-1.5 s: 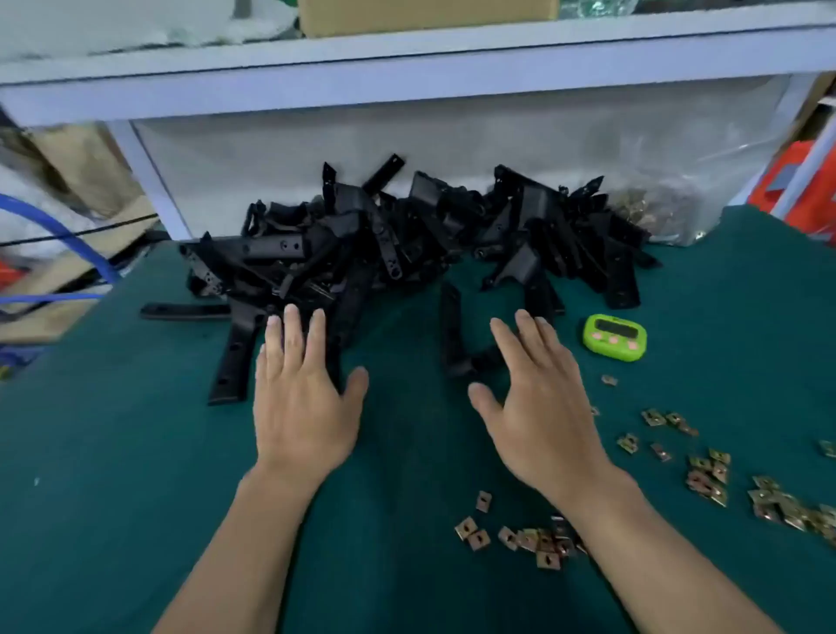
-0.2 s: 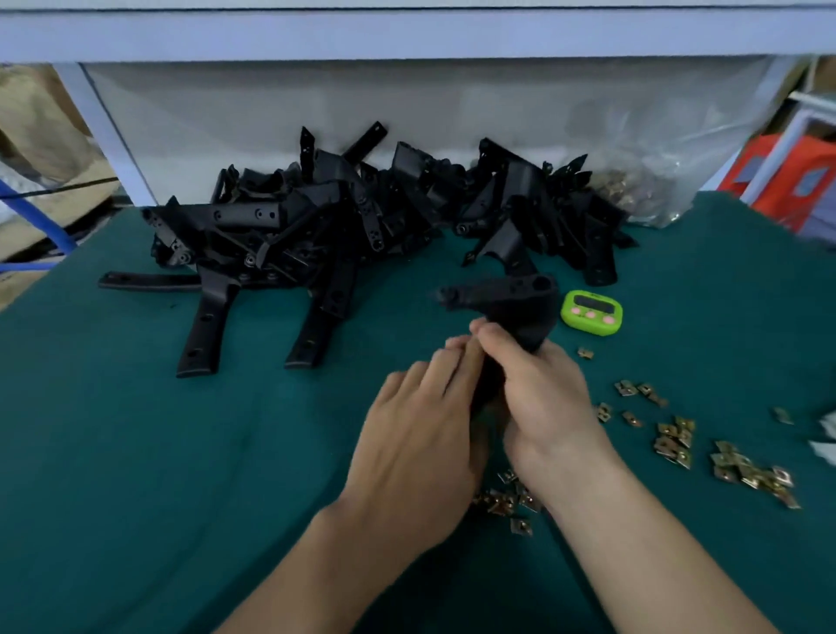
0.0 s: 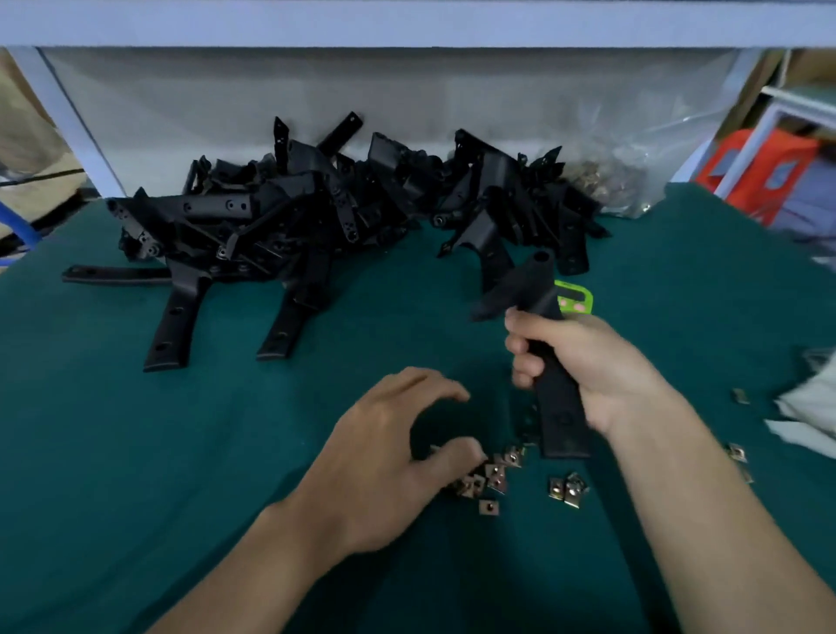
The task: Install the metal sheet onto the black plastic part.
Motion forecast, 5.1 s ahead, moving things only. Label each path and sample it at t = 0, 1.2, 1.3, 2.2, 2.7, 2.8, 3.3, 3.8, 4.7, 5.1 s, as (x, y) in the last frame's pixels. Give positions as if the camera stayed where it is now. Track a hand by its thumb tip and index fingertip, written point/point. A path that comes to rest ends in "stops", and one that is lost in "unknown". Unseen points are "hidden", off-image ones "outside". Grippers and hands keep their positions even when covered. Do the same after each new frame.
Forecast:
black angled plastic part: (546, 346) (683, 409) (700, 429) (481, 372) (480, 378) (478, 379) (480, 375) (467, 379) (454, 387) (425, 366)
loose pile of brass clips: (503, 477) (515, 409) (507, 396) (431, 410) stops
small brass clip: hidden hidden hidden hidden (420, 362) (417, 363) (425, 349) (435, 363) (436, 372) (399, 351)
left hand: (480, 440)/(474, 382) (617, 490)/(595, 382) (603, 449)/(585, 367) (422, 375)/(444, 368) (440, 369)/(424, 358) (443, 366)/(421, 365) (417, 345)/(433, 352) (430, 364)/(433, 346) (438, 370)/(432, 335) (396, 352)/(405, 323)
right hand: (499, 320)/(513, 319) (635, 410)/(642, 384) (664, 431)/(682, 413) (477, 383)/(490, 350) (488, 399)/(481, 370) (488, 398)/(482, 369) (506, 382)/(500, 363) (509, 380)/(491, 365) (487, 382)/(478, 366) (435, 370)/(439, 331)

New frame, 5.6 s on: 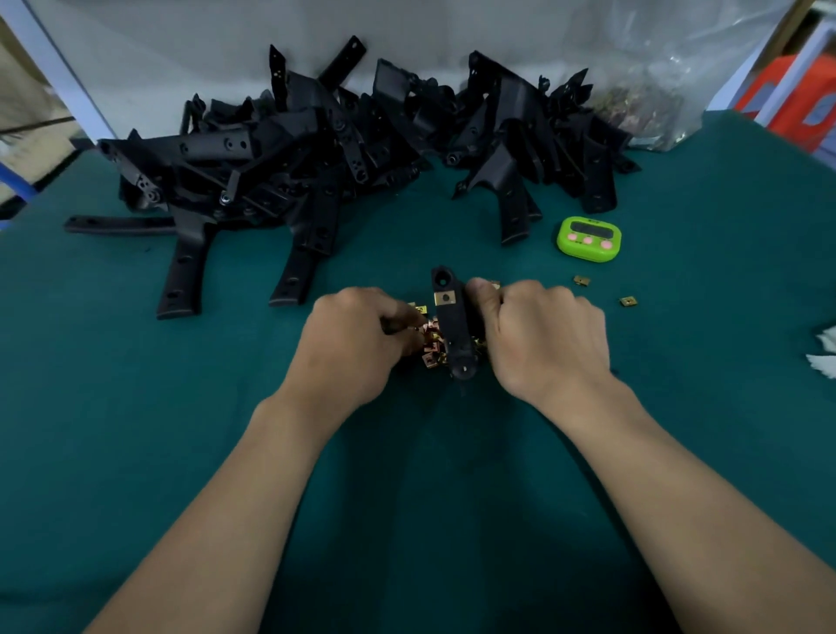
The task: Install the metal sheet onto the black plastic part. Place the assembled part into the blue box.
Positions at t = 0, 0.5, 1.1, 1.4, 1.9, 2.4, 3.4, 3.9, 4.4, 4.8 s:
black angled plastic part: (460, 320) (469, 309) (470, 313) (468, 320) (459, 332) (466, 319) (476, 301) (780, 321) outside hidden
small brass clip: (445, 298) (456, 282) (457, 284) (452, 294) (439, 308) (447, 290) (464, 271) (739, 224) hidden hidden
small brass clip: hidden (442, 310) (444, 332) (444, 343) (442, 357) (451, 332) (471, 315) (701, 266) hidden hidden
left hand: (419, 336)/(423, 319) (433, 314)/(442, 302) (440, 337)/(451, 310) (441, 351)/(453, 314) (432, 358)/(455, 298) (445, 329)/(426, 273) (463, 311)/(472, 289) (762, 272)/(744, 253) outside outside
right hand: (480, 271)/(511, 332) (488, 262)/(513, 323) (489, 260)/(511, 327) (479, 269)/(508, 324) (469, 281)/(511, 326) (478, 269)/(523, 318) (499, 249)/(516, 313) (776, 359)/(763, 314) outside outside

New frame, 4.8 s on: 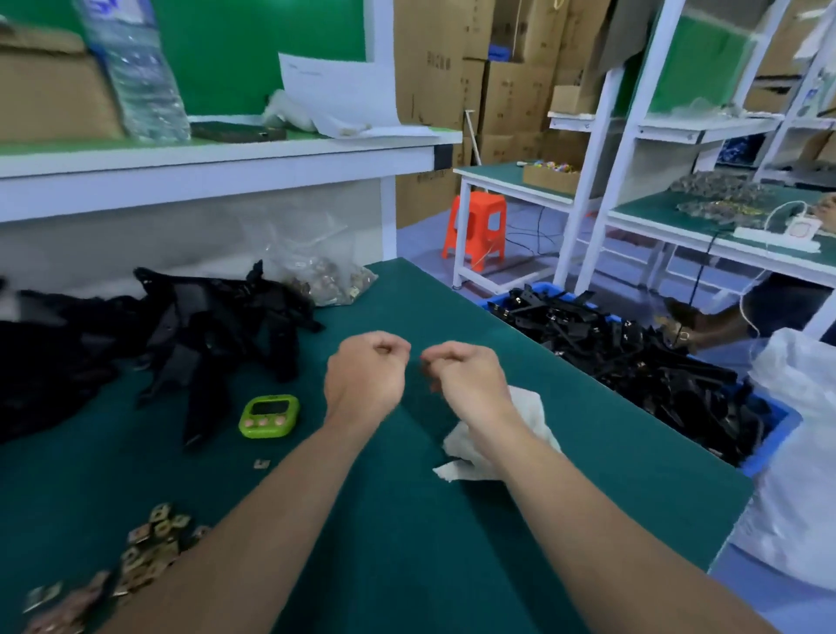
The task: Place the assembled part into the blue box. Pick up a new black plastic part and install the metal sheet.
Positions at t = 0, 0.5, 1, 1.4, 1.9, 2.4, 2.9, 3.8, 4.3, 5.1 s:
black angled plastic part: outside outside outside outside outside outside outside outside outside (21, 546)
clear plastic bag of metal clips: (316, 264) (316, 264) (339, 267) (320, 398) (330, 404) (327, 422) (287, 469) (287, 450) stops
handful of brass clips: hidden hidden hidden hidden hidden hidden (243, 497) (70, 597) hidden hidden
left hand: (398, 348)/(414, 352) (192, 302)/(182, 274) (212, 324)/(218, 306) (252, 420)/(246, 383) (231, 499)/(228, 394) (214, 516)/(240, 417) (167, 526)/(191, 445) outside outside outside
right hand: (436, 369)/(415, 362) (304, 269)/(304, 205) (360, 281)/(364, 272) (246, 514)/(263, 521) (282, 431)/(270, 445) (286, 449)/(290, 451) (200, 496)/(173, 507) outside outside (38, 566)/(59, 580)

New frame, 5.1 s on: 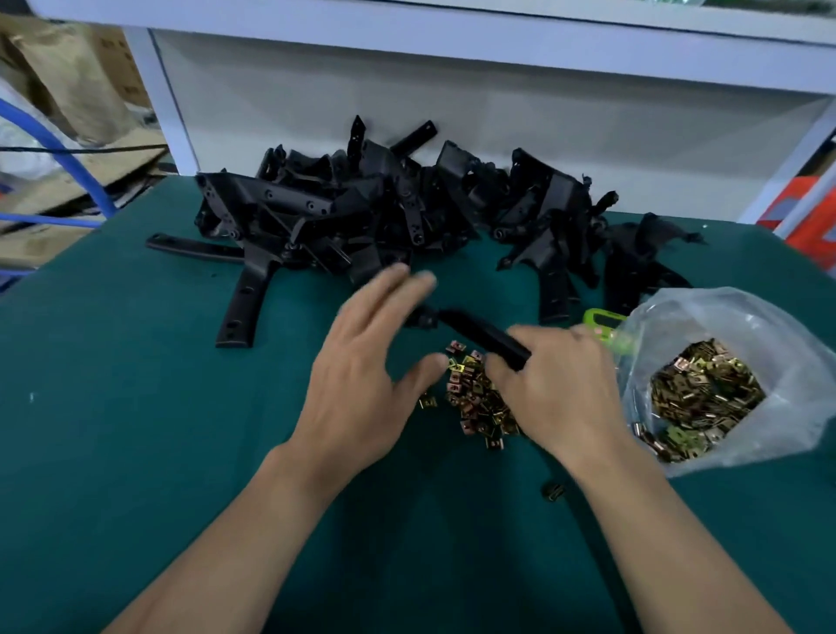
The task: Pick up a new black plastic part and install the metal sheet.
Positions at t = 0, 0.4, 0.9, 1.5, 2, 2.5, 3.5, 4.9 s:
black angled plastic part: (481, 335) (511, 369) (524, 386) (523, 392) (531, 379) (523, 381) (525, 384) (532, 383)
small brass clip: hidden hidden hidden (447, 369) (455, 367) (452, 374) (458, 381) (488, 369)
left hand: (442, 353)/(423, 275) (464, 334)/(469, 353) (416, 398)/(426, 389) (439, 373)/(447, 375) (463, 375)/(460, 378) (437, 375)/(457, 382) (446, 376)/(453, 392) (424, 395)/(432, 374)
right hand: (493, 355)/(514, 375) (490, 319)/(470, 318) (528, 312)/(519, 343) (515, 320)/(505, 351) (521, 314)/(516, 342) (513, 317)/(507, 343) (520, 314)/(513, 344) (528, 316)/(522, 345)

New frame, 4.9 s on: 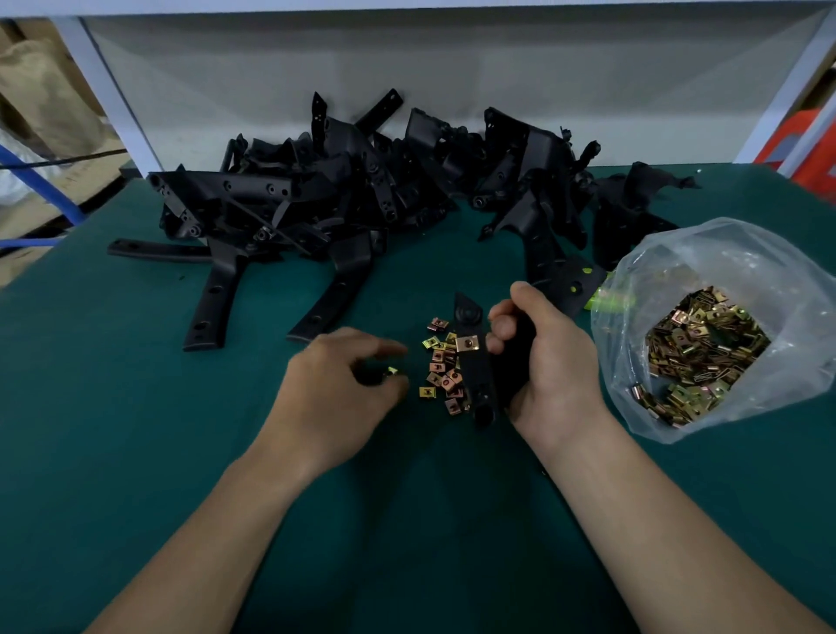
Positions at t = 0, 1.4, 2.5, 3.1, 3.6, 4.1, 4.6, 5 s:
black angled plastic part: (513, 353) (505, 360) (512, 362) (505, 368) (508, 368) (515, 364) (508, 370) (483, 340)
small brass clip: (468, 344) (459, 343) (468, 345) (460, 356) (463, 353) (476, 349) (461, 346) (414, 307)
small brass clip: (393, 371) (453, 384) (468, 395) (464, 408) (475, 403) (490, 401) (466, 395) hidden
left hand: (404, 379)/(411, 355) (437, 363)/(454, 378) (453, 377)/(471, 390) (465, 405)/(462, 349) (480, 396)/(473, 344) (496, 408)/(495, 382) (491, 409)/(496, 350) (432, 353)/(451, 310)
right hand: (506, 282)/(500, 313) (503, 281)/(492, 311) (499, 281)/(494, 312) (498, 283)/(493, 316) (501, 282)/(496, 317) (509, 281)/(505, 317) (516, 288)/(508, 318) (477, 302)/(460, 318)

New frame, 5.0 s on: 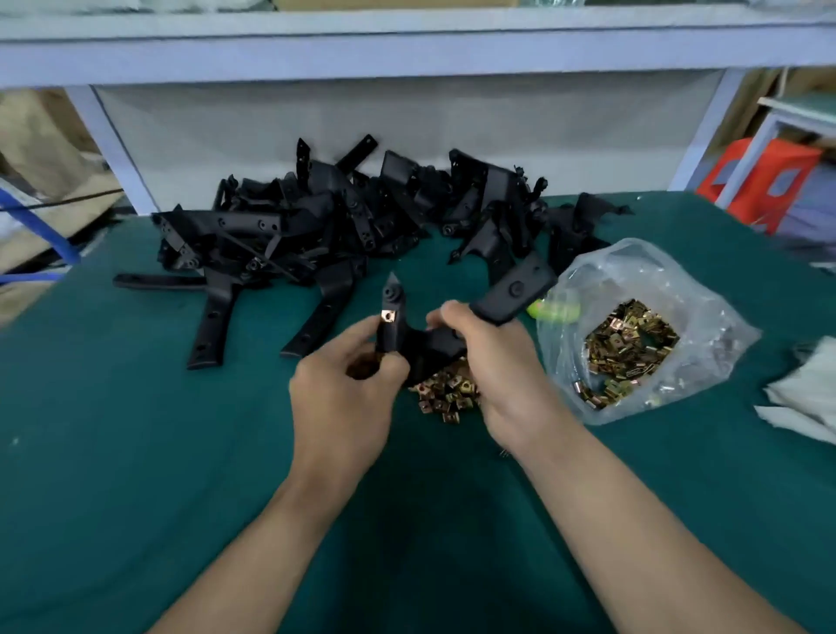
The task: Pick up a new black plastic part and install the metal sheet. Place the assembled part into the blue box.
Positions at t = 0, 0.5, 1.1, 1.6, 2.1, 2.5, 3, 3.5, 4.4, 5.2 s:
black angled plastic part: (447, 340) (708, 331) outside hidden hidden hidden hidden hidden hidden hidden
black angled plastic part: (329, 298) (329, 298) (329, 298) (329, 298) (329, 298) (327, 294) (355, 283) (423, 339) (433, 333) (436, 331)
small brass clip: (388, 315) (654, 281) hidden hidden hidden hidden hidden hidden hidden hidden
small brass clip: hidden (377, 395) (377, 395) (377, 395) (377, 395) (373, 383) (367, 368) (362, 354) (347, 350) (393, 352)
left hand: (404, 351)/(416, 314) (660, 324)/(691, 326) outside (834, 378)/outside (364, 370)/(353, 348) (381, 377)/(386, 373) (358, 367)/(368, 337) (370, 367)/(372, 340) (360, 362)/(369, 346) (401, 362)/(400, 359)
right hand: (442, 310)/(429, 324) (703, 333)/(700, 324) outside outside (445, 272)/(433, 244) (331, 284)/(368, 279) (384, 311)/(388, 300) (422, 350)/(439, 351) (439, 343)/(449, 353) (447, 352)/(449, 357)

